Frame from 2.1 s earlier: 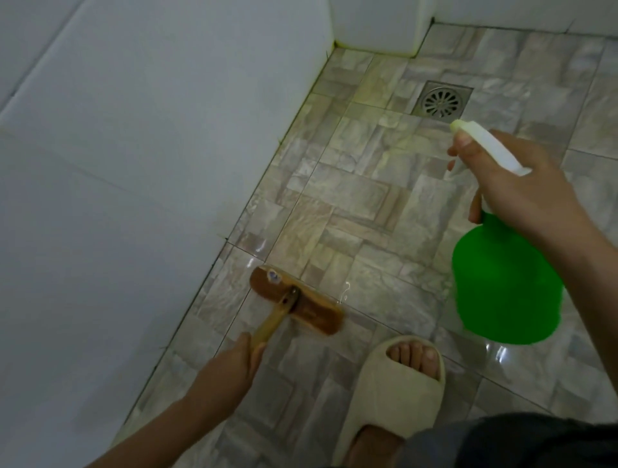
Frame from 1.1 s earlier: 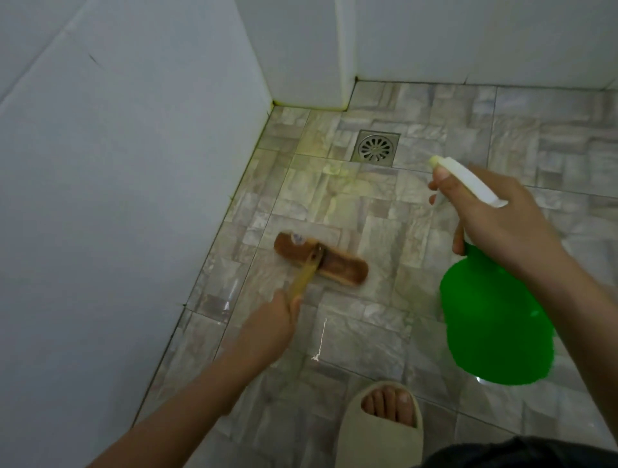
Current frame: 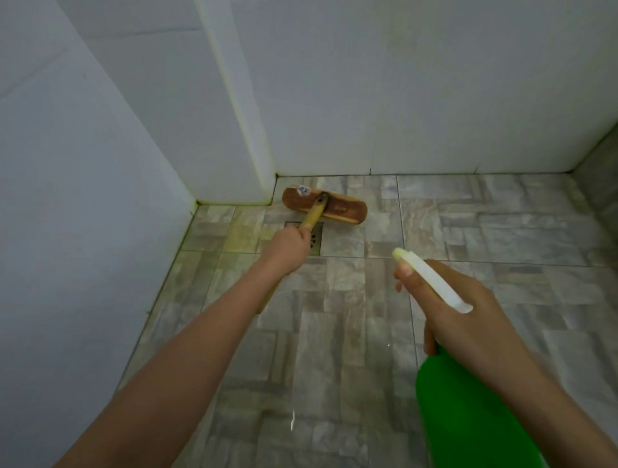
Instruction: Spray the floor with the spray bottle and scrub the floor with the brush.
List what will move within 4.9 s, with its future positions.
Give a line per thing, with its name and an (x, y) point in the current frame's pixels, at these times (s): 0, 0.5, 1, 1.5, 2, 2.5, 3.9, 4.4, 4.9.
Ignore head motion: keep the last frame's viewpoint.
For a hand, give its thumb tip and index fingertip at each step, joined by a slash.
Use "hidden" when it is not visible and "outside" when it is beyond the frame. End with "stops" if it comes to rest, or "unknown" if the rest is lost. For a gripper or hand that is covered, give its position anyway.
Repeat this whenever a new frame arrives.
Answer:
wooden scrub brush: (321, 205) (305, 187) (296, 202) (297, 237) (304, 255) (271, 243) (202, 249) (220, 228) (231, 221)
green spray bottle: (465, 396) (430, 336) (394, 321) (390, 332) (392, 333) (393, 351) (363, 317) (357, 322) (368, 329)
left hand: (305, 224)/(299, 244) (300, 214)/(293, 222) (292, 226)/(283, 239) (285, 257)/(275, 273) (287, 286)/(279, 297) (259, 272)/(250, 284) (183, 263)/(170, 285) (209, 248)/(202, 271) (222, 245)/(221, 259)
right hand: (403, 262)/(398, 287) (390, 228)/(387, 256) (386, 227)/(379, 245) (369, 255)/(376, 241) (373, 241)/(372, 250) (371, 246)/(372, 257) (356, 227)/(349, 228) (344, 233)/(340, 235) (356, 235)/(353, 240)

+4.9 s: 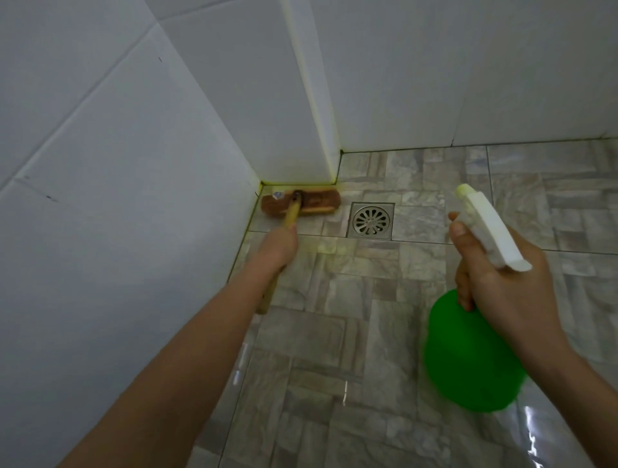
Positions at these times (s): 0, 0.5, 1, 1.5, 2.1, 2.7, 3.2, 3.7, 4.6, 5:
wooden scrub brush: (296, 203) (318, 202) (279, 315) (276, 307) outside (345, 365) (422, 328) (476, 274) (543, 264) (576, 272)
green spray bottle: (469, 336) (475, 356) (481, 385) (468, 402) (498, 430) (530, 416) outside outside outside outside
left hand: (288, 228)/(287, 242) (317, 228)/(313, 240) (267, 363)/(265, 385) (271, 348)/(271, 374) outside (338, 422)/(330, 440) (404, 375)/(388, 385) (462, 316)/(447, 332) (526, 305)/(502, 328) (561, 315)/(534, 337)
right hand: (457, 224)/(449, 229) (451, 234)/(445, 244) (450, 255)/(450, 277) (429, 261)/(431, 276) (443, 274)/(444, 290) (489, 264)/(488, 276) (569, 256)/(562, 275) outside outside outside

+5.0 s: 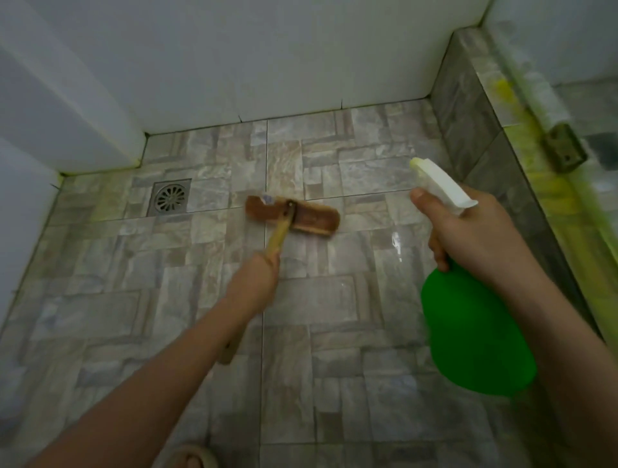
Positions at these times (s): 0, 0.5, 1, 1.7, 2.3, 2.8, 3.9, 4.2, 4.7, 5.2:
wooden scrub brush: (288, 214) (335, 280) (331, 269) (413, 288) (422, 229) (435, 263) (411, 181) (404, 148) (403, 129) (346, 108)
green spray bottle: (470, 311) (470, 319) (486, 326) (521, 322) (516, 334) (522, 351) (521, 336) (515, 324) (486, 296) (469, 291)
left hand: (278, 249)/(269, 269) (328, 332)/(319, 348) (328, 318)/(323, 337) (400, 338)/(384, 340) (407, 267)/(394, 279) (417, 306)/(402, 317) (396, 215)/(384, 229) (394, 182)/(381, 194) (392, 153)/(384, 148) (343, 127)/(335, 130)
right hand: (413, 187)/(422, 211) (416, 202)/(417, 224) (423, 211)/(431, 238) (490, 182)/(482, 222) (494, 191)/(483, 197) (496, 202)/(489, 211) (500, 190)/(487, 203) (479, 191)/(472, 208) (462, 174)/(450, 183) (452, 179)/(441, 192)

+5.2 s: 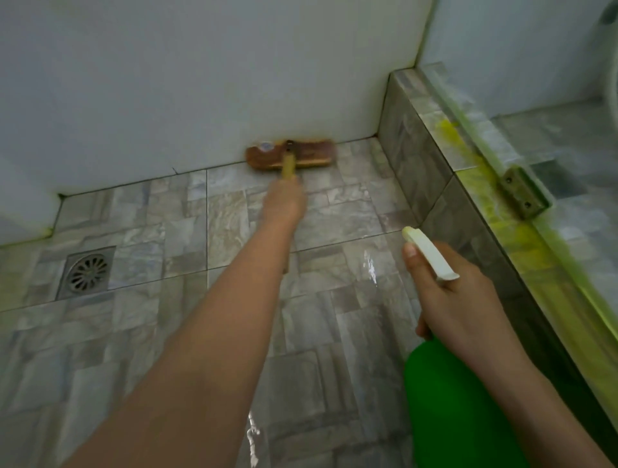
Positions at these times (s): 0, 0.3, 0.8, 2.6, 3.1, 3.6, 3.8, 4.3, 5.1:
wooden scrub brush: (290, 154) (305, 148) (342, 142) (87, 271) (149, 275) (175, 269) (171, 304) (138, 443) outside
green spray bottle: (452, 391) (426, 333) (447, 328) (212, 364) (233, 366) (242, 366) (242, 379) (202, 425) outside
left hand: (289, 175)/(282, 177) (314, 177)/(312, 189) (349, 175)/(347, 181) (75, 307)/(74, 331) (141, 321)/(137, 338) (168, 313)/(163, 327) (144, 347)/(135, 360) outside outside
right hand: (410, 243)/(401, 256) (388, 189)/(383, 211) (403, 183)/(398, 207) (153, 244)/(173, 271) (172, 244)/(187, 269) (180, 243)/(198, 271) (170, 250)/(187, 277) (95, 299)/(125, 318) outside

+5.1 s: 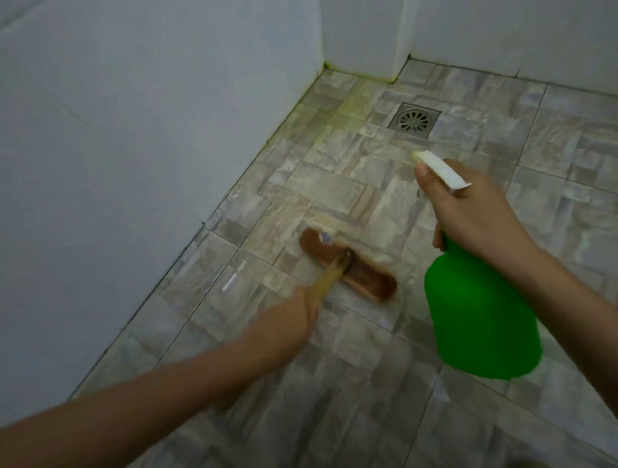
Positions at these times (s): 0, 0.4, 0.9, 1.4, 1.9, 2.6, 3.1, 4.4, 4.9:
wooden scrub brush: (344, 262) (330, 269) (336, 287) (288, 250) (289, 249) (401, 343) (488, 406) outside outside
green spray bottle: (475, 291) (468, 358) outside outside outside outside outside outside outside
left hand: (317, 298)/(304, 296) (312, 311)/(303, 317) (308, 325)/(298, 332) (277, 289)/(268, 304) (278, 290)/(265, 301) (365, 368)/(345, 371) (444, 452)/(422, 436) outside outside
right hand: (419, 162)/(420, 185) (428, 208)/(431, 234) (383, 398)/(391, 383) (437, 413)/(452, 425) (494, 435)/(513, 460) (613, 397)/outside outside outside outside

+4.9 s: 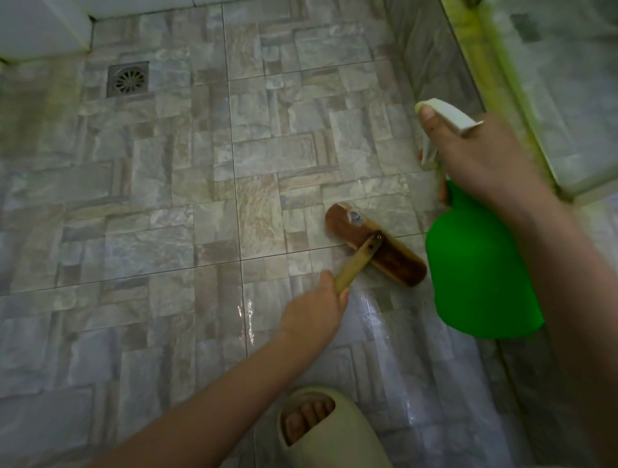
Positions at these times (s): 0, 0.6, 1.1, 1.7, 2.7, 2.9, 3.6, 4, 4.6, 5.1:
wooden scrub brush: (374, 243) (270, 180) (152, 258) (127, 334) (139, 245) (68, 198) (38, 257) outside (22, 125) (24, 93)
green spray bottle: (478, 246) (416, 247) (334, 256) (239, 280) (229, 272) (257, 247) (180, 205) (72, 165) (28, 162) (29, 150)
left hand: (346, 285)/(327, 285) (262, 220)/(251, 231) (151, 309)/(143, 325) (101, 402)/(90, 410) (130, 295)/(124, 304) (68, 237)/(70, 253) (33, 305)/(33, 323) (1, 201)/(13, 215) (24, 160)/(32, 177) (29, 125)/(37, 144)
right hand: (424, 102)/(426, 159) (335, 123)/(346, 169) (227, 157)/(264, 195) (105, 209)/(163, 237) (103, 200)/(157, 229) (131, 163)/(182, 199) (22, 131)/(93, 167) outside outside/(1, 120) outside/(4, 112)

